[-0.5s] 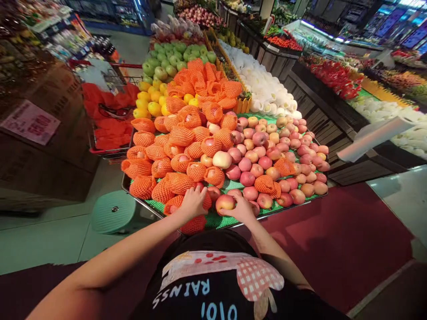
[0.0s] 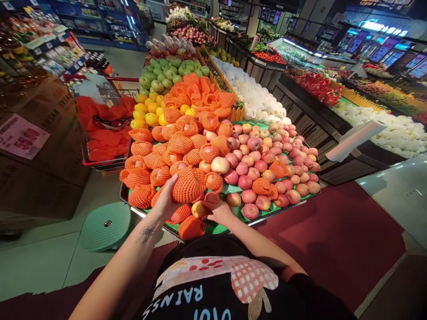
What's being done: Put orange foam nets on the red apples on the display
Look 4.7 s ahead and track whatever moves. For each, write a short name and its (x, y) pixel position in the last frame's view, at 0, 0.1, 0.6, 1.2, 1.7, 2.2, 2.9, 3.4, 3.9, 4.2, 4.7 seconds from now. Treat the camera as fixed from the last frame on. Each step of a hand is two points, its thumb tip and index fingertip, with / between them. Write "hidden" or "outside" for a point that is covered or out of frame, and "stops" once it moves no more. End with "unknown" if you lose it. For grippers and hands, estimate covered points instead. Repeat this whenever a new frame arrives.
red-yellow apple: (199, 210) (181, 216) stops
apple in orange foam net: (187, 186) (206, 184) (252, 210) (248, 210) stops
red apple: (250, 211) (250, 211) (275, 214) (231, 215) (196, 231) (193, 228) stops
apple in orange foam net: (191, 228) (191, 228) (191, 228) (191, 228) (157, 209) (194, 192) (268, 207) (265, 205) stops
red-yellow apple: hidden hidden hidden hidden hidden (263, 201) (295, 212) (273, 216) (222, 213) (186, 211) (201, 210)
apple in orange foam net: hidden hidden hidden hidden hidden hidden (171, 215) (171, 215) (187, 209) (156, 219) (162, 205)
left hand: (181, 174)/(185, 175) (203, 176)/(207, 177) (250, 221)/(254, 203) (194, 237)/(203, 237) (164, 218)/(157, 202) (189, 182)/(196, 182) (264, 213)/(272, 203) (203, 205)/(199, 200) (192, 215)/(178, 206) (150, 217)/(144, 214) (151, 203)/(157, 193)
right hand: (202, 218)/(202, 205) (222, 212)/(225, 202) (266, 215)/(278, 210) (228, 227)/(234, 208) (199, 244)/(193, 224) (239, 207)/(235, 204) (286, 209)/(295, 209) (276, 211)/(268, 209) unknown

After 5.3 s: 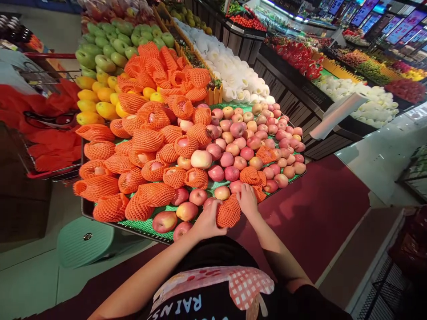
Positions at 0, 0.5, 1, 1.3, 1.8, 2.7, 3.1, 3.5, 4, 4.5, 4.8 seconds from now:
apple in orange foam net: (228, 212) (222, 193) (236, 199) (234, 194) (242, 189) (237, 186) (237, 186) (237, 186) hidden hidden hidden
red apple: (236, 188) (240, 186) (244, 184) (247, 177) (256, 173) (189, 182) (97, 209) (93, 185) (126, 187) (134, 186) (132, 186)
red apple: hidden hidden hidden hidden (211, 203) (217, 218) (202, 223) stops
left hand: (226, 227)/(222, 205) (225, 205)/(213, 190) (236, 211)/(232, 193) (236, 206)/(231, 182) (246, 199)/(236, 177) (201, 194)/(193, 168) (119, 214)/(105, 198) (117, 191)/(106, 173) (142, 196)/(147, 176) (149, 195)/(153, 181) (181, 164)/(184, 163)
right hand: (238, 193)/(238, 188) (239, 187)/(233, 185) (247, 193)/(240, 179) (247, 186)/(248, 170) (254, 180)/(261, 169) (214, 227)/(218, 209) (200, 234)/(204, 214) (158, 200)/(149, 186) (231, 172)/(247, 159) (204, 187)/(198, 168) (191, 190)/(203, 175)

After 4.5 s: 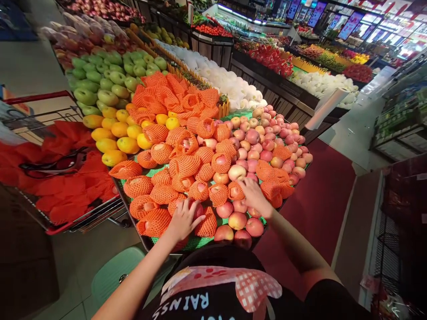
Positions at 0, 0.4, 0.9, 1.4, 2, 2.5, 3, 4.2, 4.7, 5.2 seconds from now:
apple in orange foam net: (236, 190) (237, 193) (281, 217) (267, 175) (263, 171) hidden hidden hidden hidden hidden
pale yellow apple: (237, 172) (237, 172) (237, 185) (235, 191) (238, 189) (238, 191) (252, 217) stops
apple in orange foam net: (218, 194) (218, 194) (218, 194) (218, 194) (218, 194) (218, 194) (230, 192) (248, 143) stops
apple in orange foam net: hidden hidden hidden hidden hidden hidden (220, 163) (223, 165) (226, 165) (269, 148)
left hand: (204, 216)/(198, 202) (226, 180)/(224, 179) (248, 185)/(257, 177) (251, 203)/(257, 193) (234, 226)/(244, 210) (224, 223)/(227, 206) (225, 201)/(233, 182) (230, 169)/(223, 152) (226, 174)/(228, 155) (272, 149)/(264, 142)
right hand: (246, 195)/(236, 180) (234, 201)/(240, 185) (274, 216)/(288, 213) (260, 177)/(273, 170) (249, 188)/(243, 177) (238, 200)/(235, 183) (245, 222)/(253, 205) (234, 193)/(237, 180) (218, 192)/(222, 182) unknown

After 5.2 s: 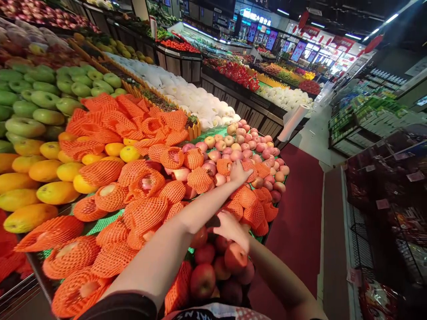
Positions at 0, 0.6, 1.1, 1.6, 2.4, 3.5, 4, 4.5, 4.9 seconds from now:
apple in orange foam net: (200, 180) (200, 180) (200, 180) (210, 168) (213, 152) stops
red apple: hidden (221, 194) (217, 230) stops
red apple: hidden hidden hidden hidden (206, 186) (206, 186) (216, 208) stops
left hand: (250, 171)/(241, 163) (217, 205)/(227, 191) (215, 200)/(209, 192) (214, 175)/(206, 157) (211, 179)/(213, 166) (220, 208)/(217, 201) (217, 216)/(216, 204) (224, 187)/(218, 176) (209, 193)/(203, 189)

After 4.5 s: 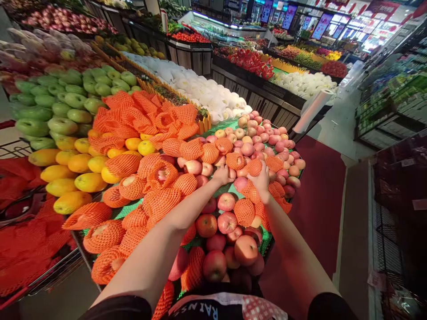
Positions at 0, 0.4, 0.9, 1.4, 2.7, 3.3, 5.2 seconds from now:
apple in orange foam net: (254, 168) (254, 167) (232, 165) (241, 159) (241, 159) hidden hidden
apple in orange foam net: hidden hidden hidden (186, 184) (196, 173) (238, 142) hidden
left hand: (234, 180)/(228, 169) (219, 186)/(214, 182) (205, 192)/(206, 188) (187, 174)/(177, 164) (200, 183)/(193, 163) (244, 146)/(234, 136) unknown
right hand: (249, 174)/(260, 161) (248, 173)/(260, 161) (231, 168)/(237, 154) (245, 152)/(246, 154) unknown

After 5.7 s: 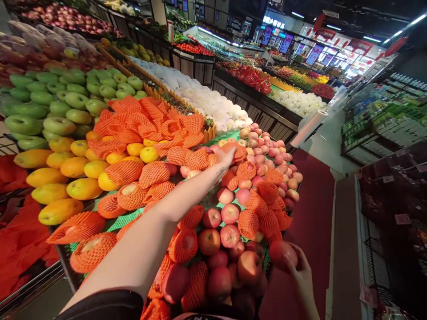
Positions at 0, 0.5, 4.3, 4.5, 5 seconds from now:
red apple: (283, 255) (315, 270) hidden hidden hidden
apple in orange foam net: hidden hidden (261, 230) (282, 203) (244, 131)
left hand: (235, 144)/(225, 144) (226, 146)/(216, 136) (270, 226)/(247, 216) (281, 209)/(266, 195) unknown
right hand: (283, 253)/(286, 247) (314, 269)/(317, 266) (274, 162)/(270, 160) (298, 200)/(268, 183) (242, 134)/(245, 127)

